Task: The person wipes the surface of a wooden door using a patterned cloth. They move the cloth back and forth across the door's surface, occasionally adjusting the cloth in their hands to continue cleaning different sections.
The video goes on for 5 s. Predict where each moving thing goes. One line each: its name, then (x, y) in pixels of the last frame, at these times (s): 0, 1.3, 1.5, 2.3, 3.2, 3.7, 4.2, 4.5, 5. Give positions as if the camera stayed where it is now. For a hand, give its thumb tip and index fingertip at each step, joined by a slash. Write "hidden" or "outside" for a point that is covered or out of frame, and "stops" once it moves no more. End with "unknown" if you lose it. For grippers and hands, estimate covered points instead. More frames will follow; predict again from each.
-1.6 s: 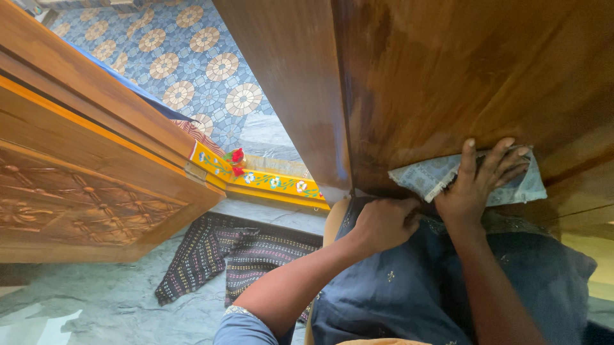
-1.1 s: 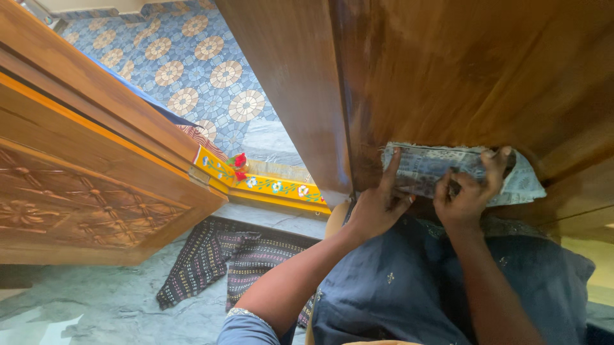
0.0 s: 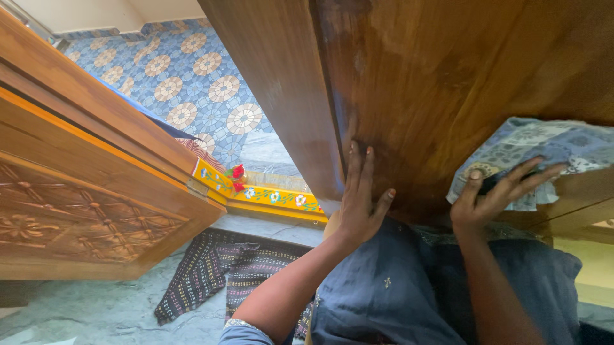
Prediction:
blue patterned cloth: (528, 158) (514, 168) (432, 180) (518, 174) (510, 164) (422, 187) (453, 170) (506, 171) (408, 181)
right hand: (475, 177)/(525, 163) (448, 170)/(501, 153) (394, 189)/(405, 170) (469, 173)/(517, 158) (464, 168)/(516, 149) (381, 201)/(382, 185) (417, 182)/(433, 164) (444, 168)/(490, 148) (362, 198)/(359, 175)

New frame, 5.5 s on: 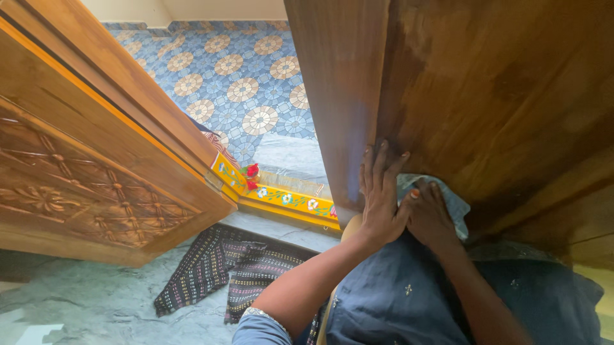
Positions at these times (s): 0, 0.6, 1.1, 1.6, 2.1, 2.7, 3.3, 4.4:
blue patterned cloth: (434, 201) (491, 203) (499, 200) outside outside (478, 198) (486, 195) (501, 199)
left hand: (417, 190)/(403, 154) (427, 196)/(411, 156) (423, 198)/(410, 158) (427, 196)/(415, 158) (429, 198)/(416, 160) (467, 235)/(451, 204) (506, 200)/(482, 169) (522, 220)/(525, 194)
right hand: (401, 207)/(404, 197) (448, 198)/(471, 182) (462, 197)/(485, 184) (605, 219)/outside (597, 200)/outside (456, 206)/(454, 186) (552, 185)/(550, 174) (584, 209)/outside

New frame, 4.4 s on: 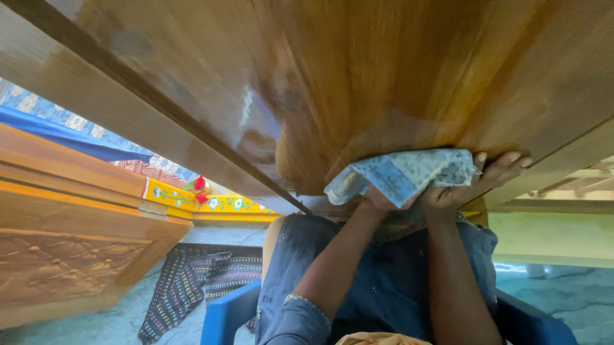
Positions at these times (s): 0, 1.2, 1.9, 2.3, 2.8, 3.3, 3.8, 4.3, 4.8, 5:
blue patterned cloth: (403, 174) (307, 193) (316, 168) (394, 192) (286, 173) (396, 139) (370, 189) (292, 170) (247, 168) (264, 172)
left hand: (424, 190)/(421, 166) (325, 186)/(318, 182) (354, 166)/(347, 176) (405, 202)/(404, 184) (318, 160)/(299, 152) (423, 144)/(429, 129) (384, 199)/(378, 184) (307, 165)/(297, 155) (267, 156)/(262, 169) (276, 161)/(269, 181)
right hand: (441, 182)/(487, 154) (452, 177)/(484, 157) (409, 186)/(438, 171) (393, 180)/(443, 171) (410, 184)/(439, 167) (433, 188)/(471, 170) (463, 179)/(506, 159) (472, 174)/(492, 154) (463, 164)/(472, 145) (466, 160)/(478, 141)

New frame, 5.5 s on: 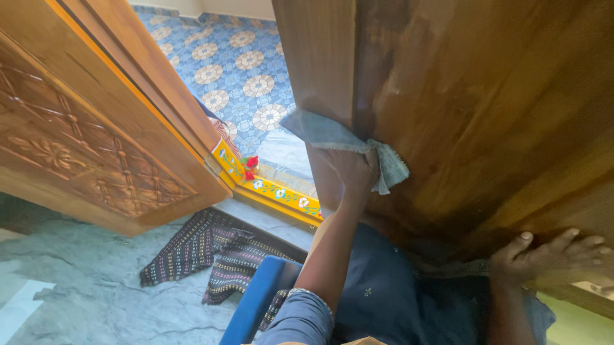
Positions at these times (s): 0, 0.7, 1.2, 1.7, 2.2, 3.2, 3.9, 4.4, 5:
blue patterned cloth: (345, 144) (526, 148) (509, 209) (443, 251) (442, 199) (385, 221) (410, 197) (394, 190) (402, 193)
left hand: (372, 148)/(359, 144) (572, 176)/(548, 158) (537, 221)/(538, 200) (456, 256)/(462, 245) (464, 204)/(465, 189) (415, 214)/(388, 196) (444, 204)/(397, 179) (432, 195)/(394, 171) (446, 204)/(407, 174)
right hand: (532, 236)/(578, 230) (547, 243)/(591, 238) (545, 251)/(602, 245) (542, 246)/(592, 244) (538, 243)/(593, 243) (523, 247)/(573, 247) (576, 271)/outside outside outside

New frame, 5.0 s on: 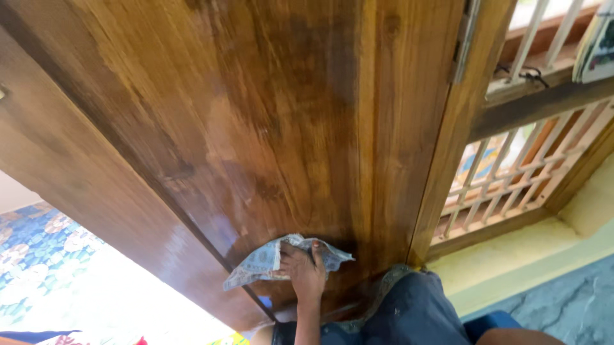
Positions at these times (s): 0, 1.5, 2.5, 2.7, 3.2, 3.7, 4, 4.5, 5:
blue patterned cloth: (286, 261) (352, 267) (412, 219) (419, 212) (362, 174) (324, 204) (267, 236) (264, 264) (289, 280)
left hand: (318, 244)/(280, 244) (373, 261)/(364, 249) (432, 236)/(430, 222) (431, 227)/(435, 213) (393, 168)/(371, 153) (343, 194)/(322, 185) (291, 225)/(271, 221) (283, 253)/(276, 253) (297, 270)/(286, 265)
right hand: (424, 246)/(402, 228) (399, 225)/(415, 206) (401, 222)/(414, 211) (402, 225)/(418, 211) (417, 222)/(439, 210) (419, 224)/(445, 213) (415, 227)/(436, 216) (425, 227)/(431, 218) (412, 231)/(437, 218)

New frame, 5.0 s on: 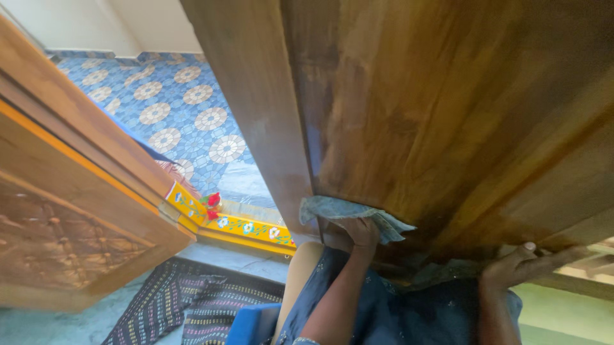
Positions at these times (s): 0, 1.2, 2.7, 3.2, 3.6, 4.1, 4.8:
blue patterned cloth: (353, 215) (414, 247) (303, 206) (312, 195) (340, 155) (522, 186) (569, 236)
left hand: (366, 211)/(358, 200) (428, 258)/(432, 246) (315, 193)/(300, 191) (333, 185)/(316, 175) (379, 149)/(339, 128) (574, 209)/(562, 159) (586, 261)/outside
right hand: (536, 248)/(583, 253) (555, 255)/(607, 261) (541, 254)/(574, 254) (519, 250)/(571, 253) (501, 248)/(554, 249) (505, 251)/(560, 250) (485, 250)/(516, 241)

